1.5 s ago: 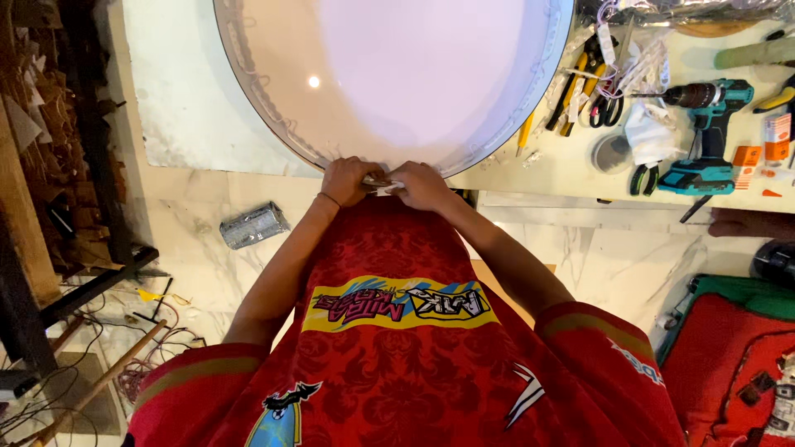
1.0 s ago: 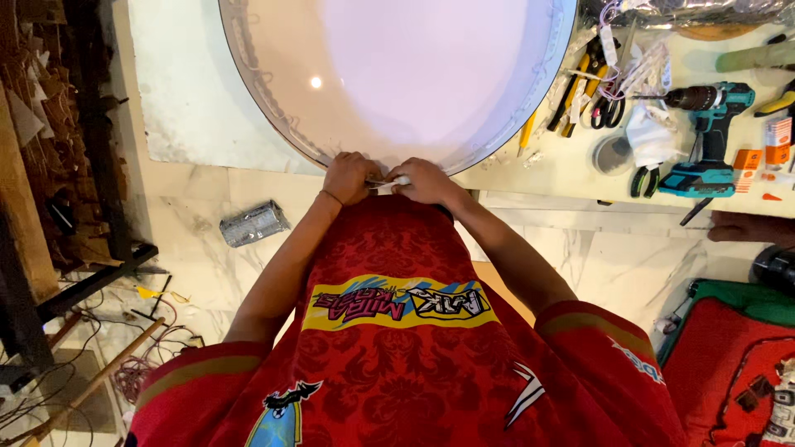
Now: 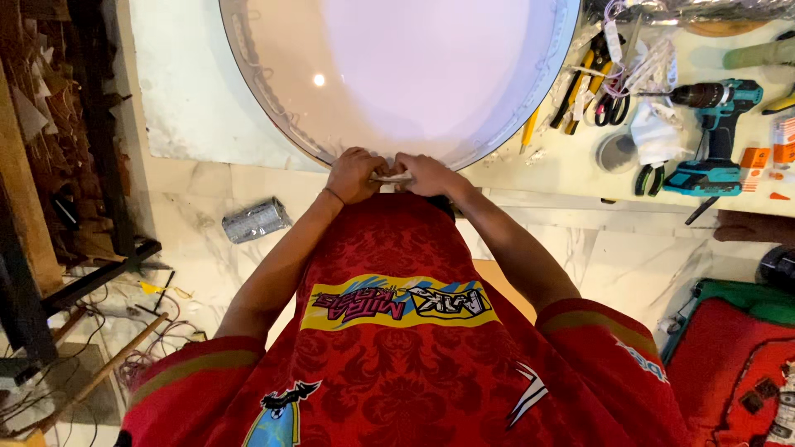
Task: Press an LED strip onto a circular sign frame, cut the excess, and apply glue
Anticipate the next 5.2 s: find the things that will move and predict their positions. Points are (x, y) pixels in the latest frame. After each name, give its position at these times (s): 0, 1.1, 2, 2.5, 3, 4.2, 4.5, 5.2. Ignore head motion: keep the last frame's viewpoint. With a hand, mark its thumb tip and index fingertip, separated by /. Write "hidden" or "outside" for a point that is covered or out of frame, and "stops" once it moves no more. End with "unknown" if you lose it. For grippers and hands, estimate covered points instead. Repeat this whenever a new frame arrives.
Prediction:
small white glue bottle: (400, 178) (423, 139) (432, 138) (429, 141) (427, 144) (425, 151) stops
right hand: (392, 187)/(398, 175) (409, 145)/(404, 144) (427, 137)/(424, 122) (428, 138)/(432, 129) (424, 146)/(426, 136) (422, 152)/(423, 145) stops

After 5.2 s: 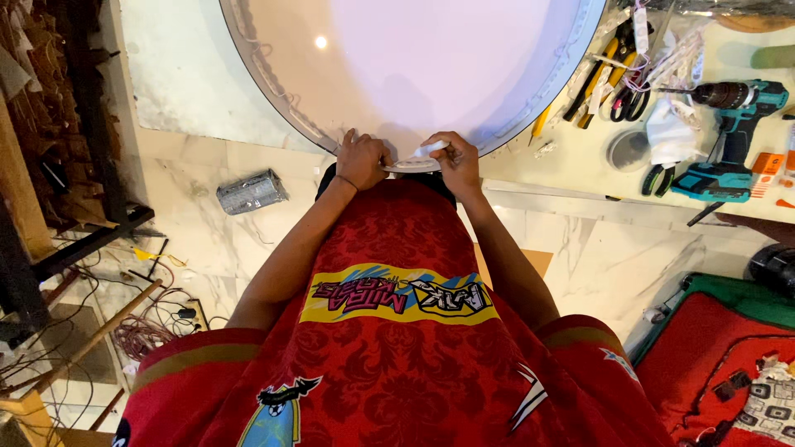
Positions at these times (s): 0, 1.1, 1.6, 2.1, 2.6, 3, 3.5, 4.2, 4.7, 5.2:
small white glue bottle: (432, 148) (445, 136) (464, 122) stops
right hand: (428, 149)/(430, 142) (448, 137)/(448, 126) (477, 119)/(469, 112) stops

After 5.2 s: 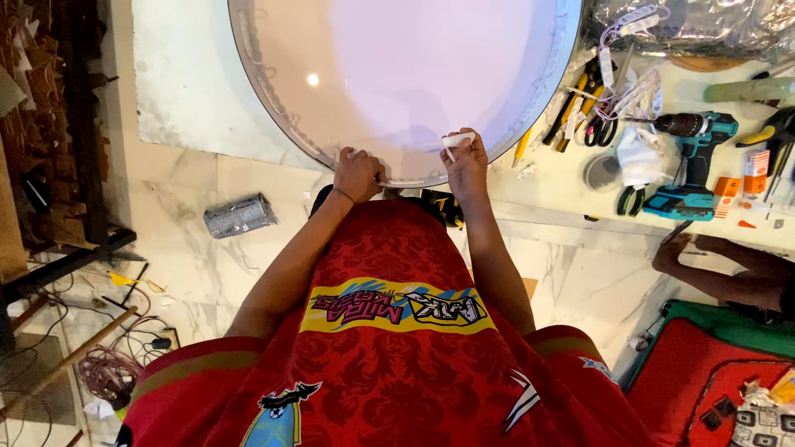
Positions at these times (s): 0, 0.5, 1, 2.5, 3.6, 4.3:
small white glue bottle: (456, 139) (457, 139) (457, 139) (456, 140) (449, 139) (435, 137)
right hand: (467, 136)/(462, 129) (468, 135)/(462, 129) (466, 136)/(462, 128) (469, 137)/(461, 129) (461, 134)/(454, 128) (437, 128)/(439, 124)

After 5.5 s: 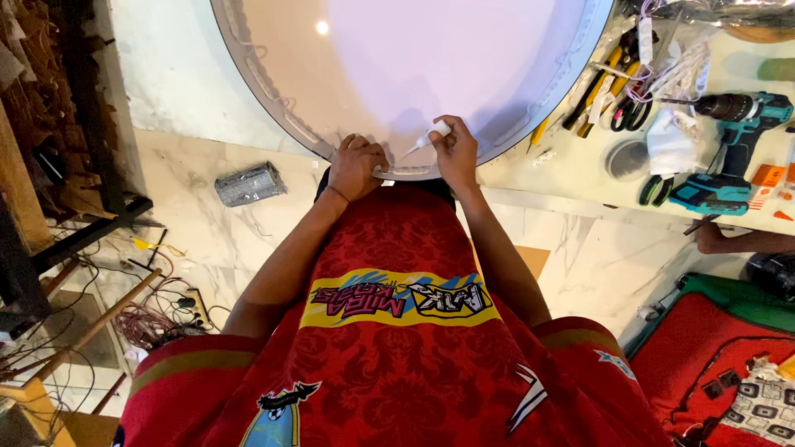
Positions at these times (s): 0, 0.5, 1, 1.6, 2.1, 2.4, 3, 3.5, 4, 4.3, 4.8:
right hand: (432, 131)/(438, 120) (427, 137)/(432, 124) (423, 138)/(429, 127) (421, 140)/(426, 129) (422, 141)/(426, 129) (422, 142)/(426, 131) (425, 141)/(426, 133) (424, 142)/(425, 135) (422, 143)/(426, 135) (423, 143)/(426, 135) (436, 134)/(440, 125)

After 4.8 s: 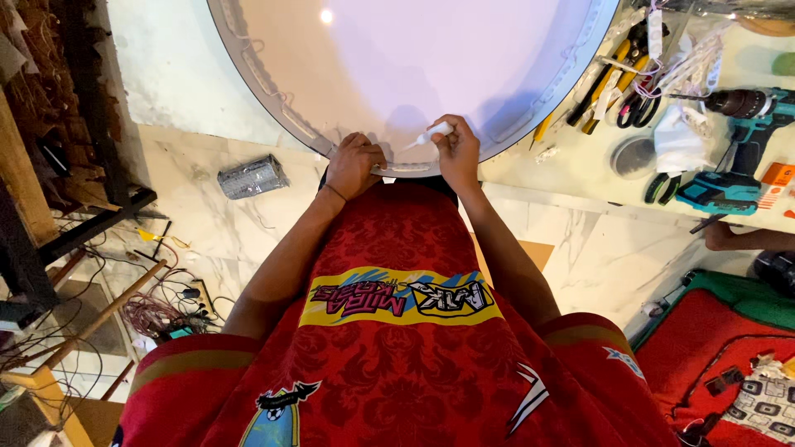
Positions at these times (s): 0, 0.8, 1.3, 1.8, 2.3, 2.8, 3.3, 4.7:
small white glue bottle: (435, 132) (440, 127) (441, 127) (445, 121) (409, 156) stops
right hand: (433, 131)/(437, 122) (440, 126)/(447, 115) (441, 125)/(447, 115) (433, 139)/(450, 121) (398, 165)/(396, 162) (393, 166)/(391, 163) (396, 167)/(390, 157) (398, 167)/(390, 156)

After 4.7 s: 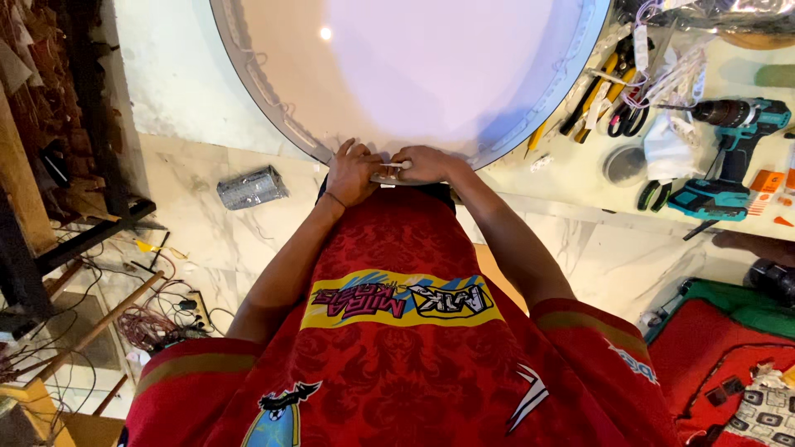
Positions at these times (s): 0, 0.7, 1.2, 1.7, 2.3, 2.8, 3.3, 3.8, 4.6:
small white glue bottle: (401, 164) (399, 165) (402, 164) (436, 129) (429, 149) (414, 161) (414, 163) (415, 170) (417, 179)
left hand: (378, 183)/(384, 173) (376, 184)/(381, 176) (379, 182)/(383, 175) (376, 184)/(378, 174) (355, 162)/(355, 167) (341, 169)/(345, 155) (384, 185)/(393, 178) stops
right hand: (395, 175)/(387, 165) (395, 175)/(388, 166) (395, 174)/(390, 161) (424, 142)/(415, 135) (418, 166)/(416, 160) (402, 177)/(400, 173) (400, 180)/(398, 173) (407, 179)/(404, 172) (411, 186)/(397, 182)

